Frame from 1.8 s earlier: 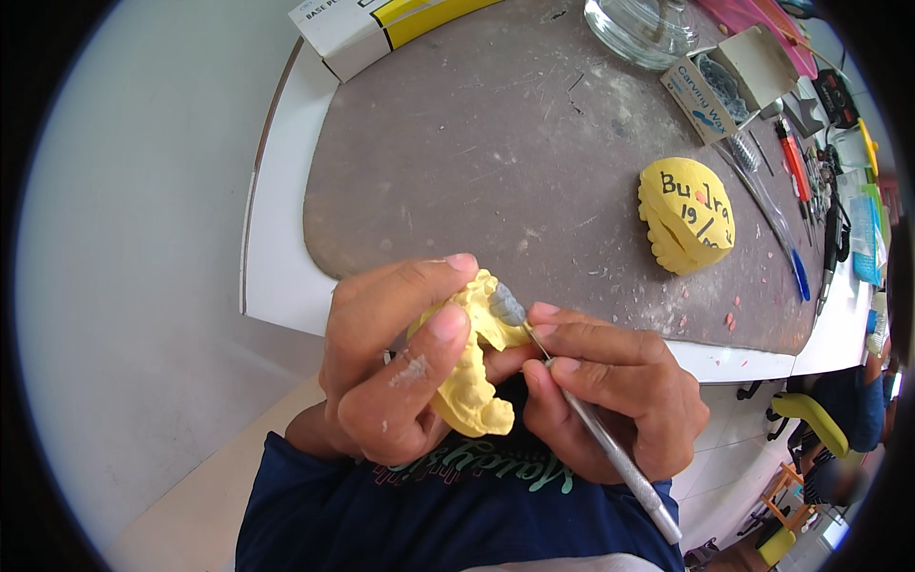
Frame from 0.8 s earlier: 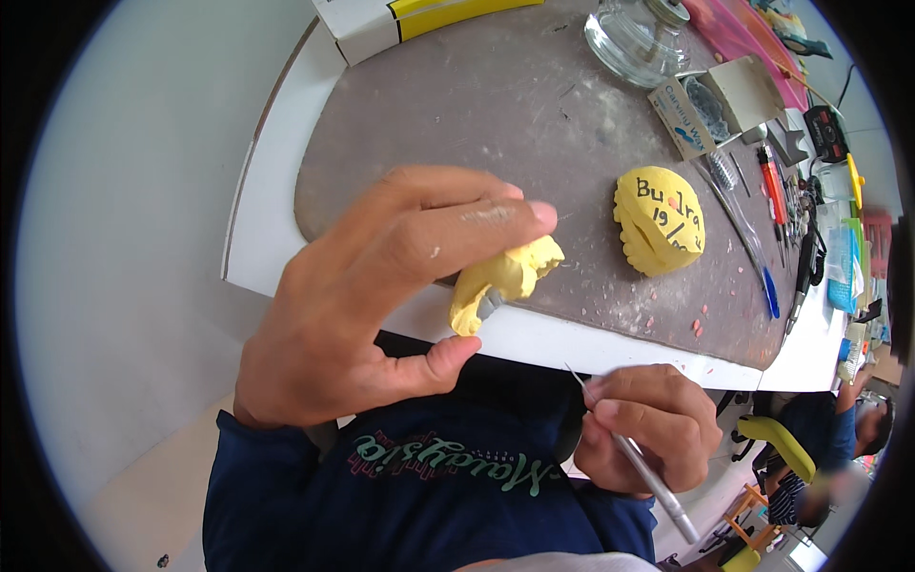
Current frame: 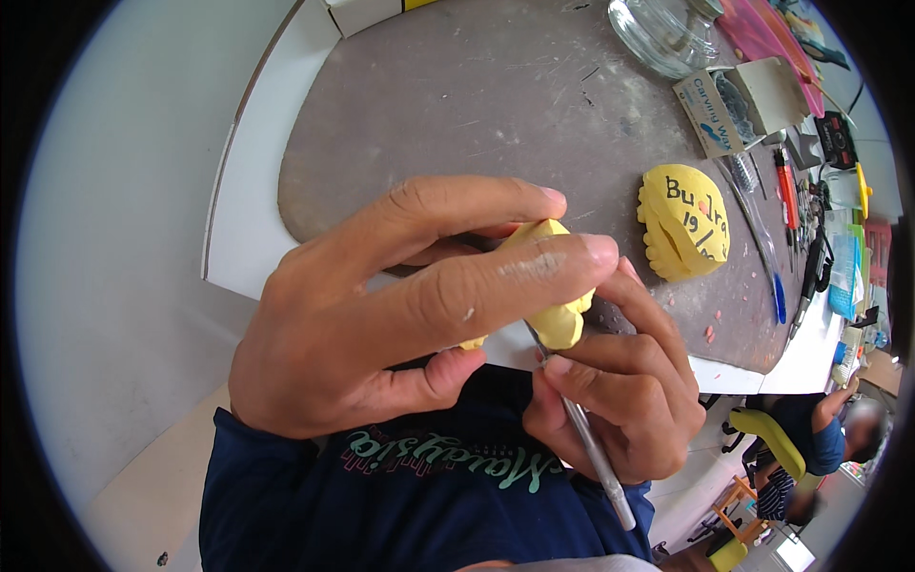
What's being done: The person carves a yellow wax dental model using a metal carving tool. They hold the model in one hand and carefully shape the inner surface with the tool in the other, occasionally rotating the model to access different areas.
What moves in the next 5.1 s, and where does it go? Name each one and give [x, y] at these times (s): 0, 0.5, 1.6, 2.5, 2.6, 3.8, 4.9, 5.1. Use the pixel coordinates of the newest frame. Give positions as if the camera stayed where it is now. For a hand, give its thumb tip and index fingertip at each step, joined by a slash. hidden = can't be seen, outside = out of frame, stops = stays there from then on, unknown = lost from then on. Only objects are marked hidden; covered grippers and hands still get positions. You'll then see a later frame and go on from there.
yellow dental cast with gray wax teeth: [540, 293] [540, 291] [537, 285] [536, 278] [536, 279] [529, 289] [491, 247] [516, 269]
silver metal carving knife: [582, 429] [582, 428] [585, 429] [584, 429] [589, 427] [591, 430] [594, 410] [634, 453]
left hand: [484, 333]/[564, 255] [494, 348]/[558, 263] [517, 369]/[556, 262] [533, 379]/[562, 271] [531, 379]/[561, 273] [512, 377]/[541, 227] [496, 371]/[454, 160] [500, 357]/[508, 197]
right hand: [529, 358]/[565, 361] [527, 365]/[562, 360] [531, 370]/[565, 364] [523, 369]/[566, 361] [521, 369]/[567, 360] [532, 362]/[569, 361] [575, 375]/[585, 362] [566, 416]/[611, 400]

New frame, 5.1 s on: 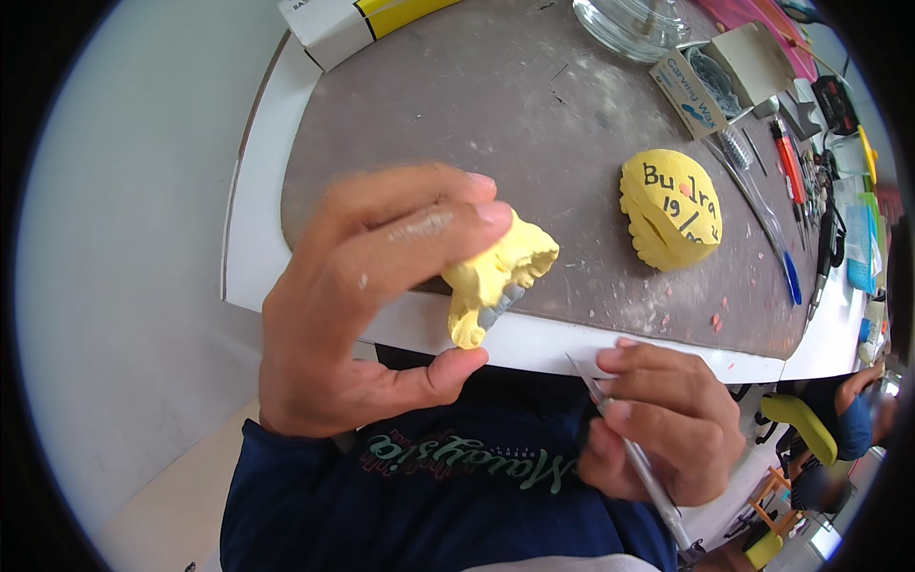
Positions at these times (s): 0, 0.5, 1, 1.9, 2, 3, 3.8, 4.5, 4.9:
yellow dental cast with gray wax teeth: [496, 272] [499, 280] [499, 282] [500, 284] [496, 284] [502, 287] [501, 289] [507, 288] [507, 293]
silver metal carving knife: [632, 452] [574, 430] [570, 425] [583, 426] [591, 428] hidden [587, 421] stops
left hand: [495, 359]/[470, 205] [503, 359]/[483, 230] unknown
right hand: [564, 415]/[605, 398] [511, 363]/[554, 363] [513, 369]/[551, 363] [533, 380]/[568, 366] [547, 389]/[582, 372] unknown

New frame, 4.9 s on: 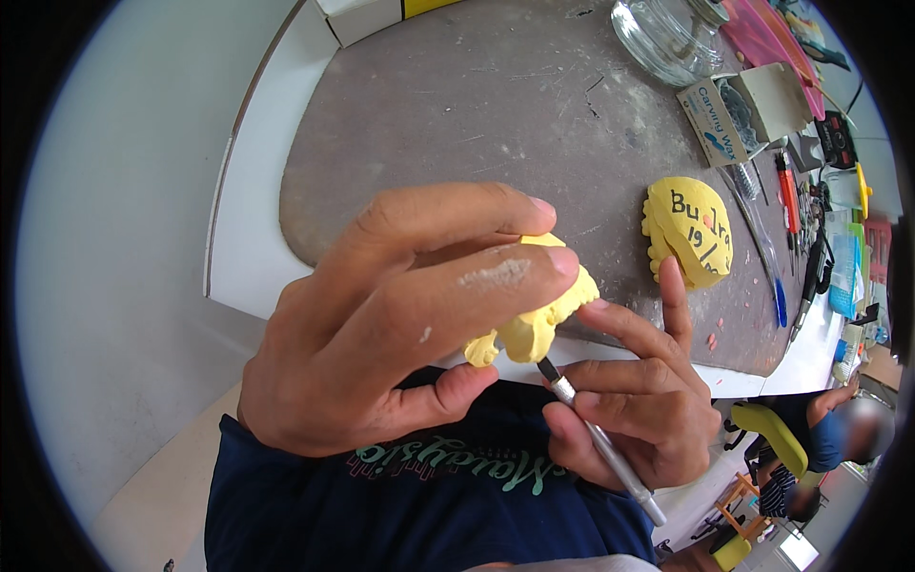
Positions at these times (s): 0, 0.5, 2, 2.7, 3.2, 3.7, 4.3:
yellow dental cast with gray wax teeth: [533, 310] [535, 310] [521, 276] [497, 222] [521, 252] [535, 298] [554, 300]
silver metal carving knife: [596, 435] [595, 435] [623, 400] [605, 418] [650, 472] [619, 434] [605, 429]
left hand: [507, 355]/[536, 263] [509, 350]/[539, 259] [498, 360]/[514, 140] [486, 328]/[498, 254] [500, 353]/[499, 237] [511, 358]/[538, 240] [520, 366]/[545, 254]
right hand: [543, 404]/[593, 399] [538, 404]/[591, 399] [564, 359]/[568, 325] [591, 387]/[606, 391] [596, 442]/[634, 436] [574, 372]/[596, 363] [559, 379]/[583, 372]

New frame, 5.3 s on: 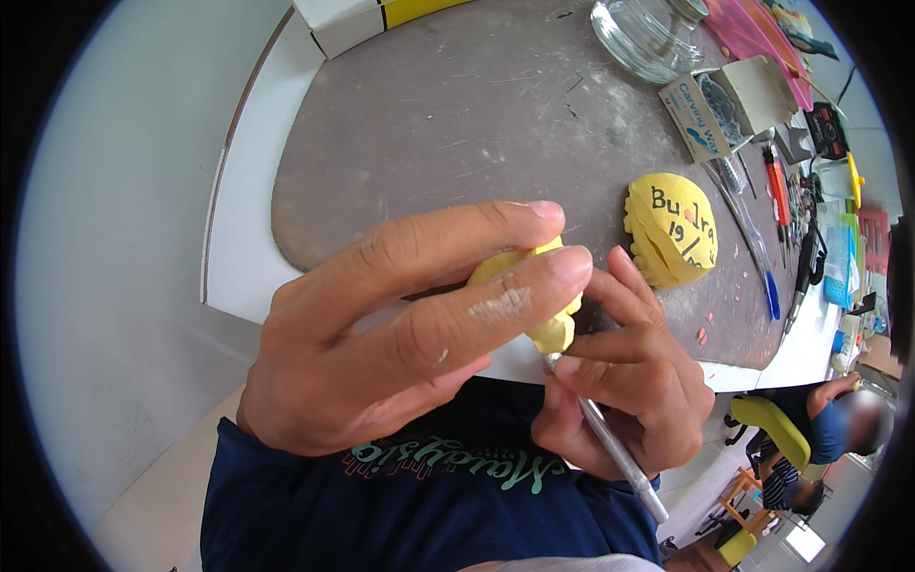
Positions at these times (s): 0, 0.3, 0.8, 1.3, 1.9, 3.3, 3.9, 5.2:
yellow dental cast with gray wax teeth: [533, 295] [535, 295] [519, 287] [514, 284] [512, 268] [527, 290] [519, 276] [515, 268]
silver metal carving knife: [596, 422] [594, 422] [583, 425] [577, 427] [587, 419] [598, 428] [593, 424] [595, 422]
left hand: [519, 367]/[555, 268] [516, 368]/[547, 258] [506, 363]/[523, 220] [490, 354]/[514, 211] [485, 353]/[502, 194] [502, 358]/[535, 224] [494, 353]/[517, 208] [499, 366]/[513, 268]

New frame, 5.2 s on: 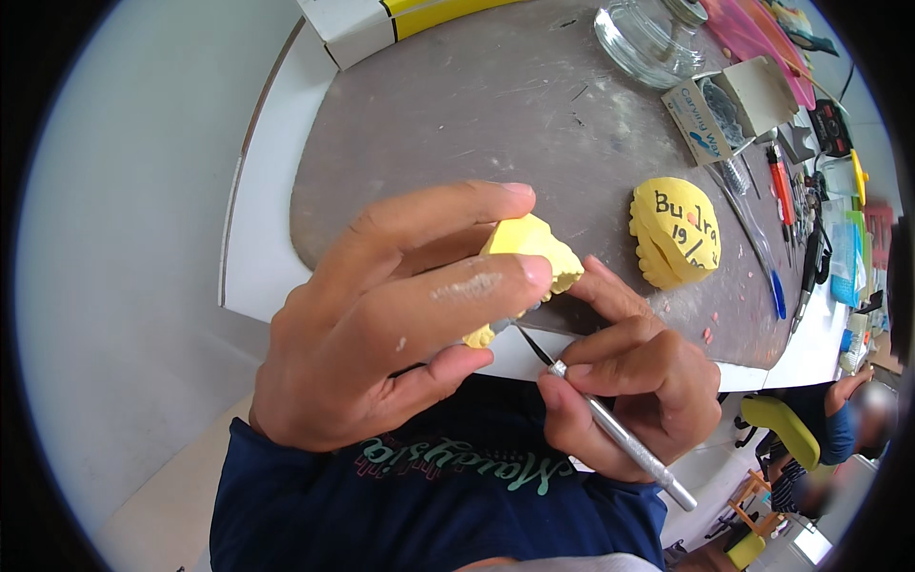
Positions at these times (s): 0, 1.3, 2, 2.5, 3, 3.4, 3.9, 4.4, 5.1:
yellow dental cast with gray wax teeth: [523, 269] [518, 262] [526, 290] [533, 296] [537, 299] [539, 302] [532, 301] [540, 303] [540, 296]
left hand: [509, 363]/[521, 268] [490, 348]/[497, 218] [513, 357]/[518, 251] [511, 362]/[516, 279] [510, 361]/[536, 286] [510, 360]/[538, 293] [513, 353]/[538, 289] [510, 343]/[554, 305] [521, 352]/[546, 282]

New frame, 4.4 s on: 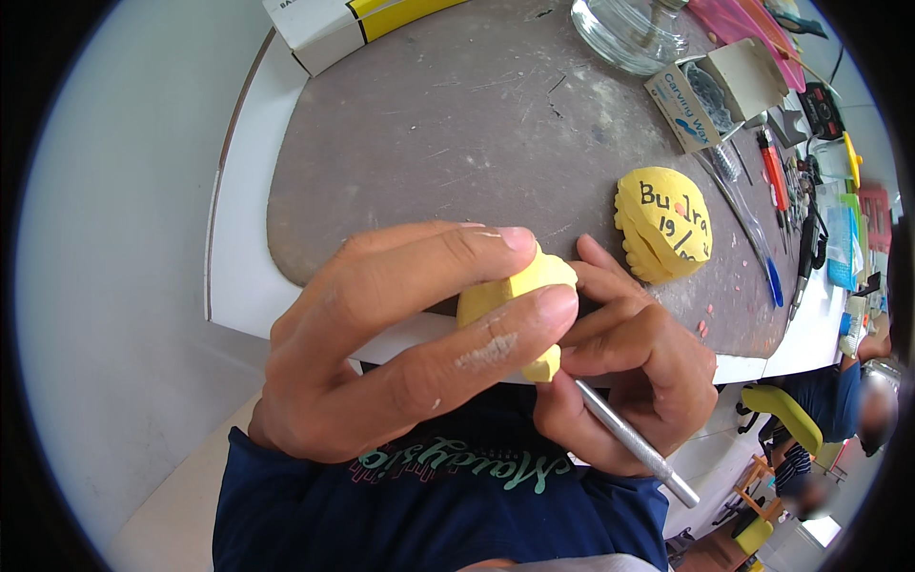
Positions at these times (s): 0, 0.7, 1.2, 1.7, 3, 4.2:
yellow dental cast with gray wax teeth: [520, 306] [520, 298] [505, 287] [501, 289] [478, 270] [495, 287]
silver metal carving knife: [608, 416] [605, 419] [597, 416] [600, 408] stops
left hand: [493, 347]/[532, 309] [505, 356]/[521, 285] [503, 380]/[497, 240] [495, 371]/[489, 248] [489, 373]/[452, 216] [495, 380]/[478, 253]

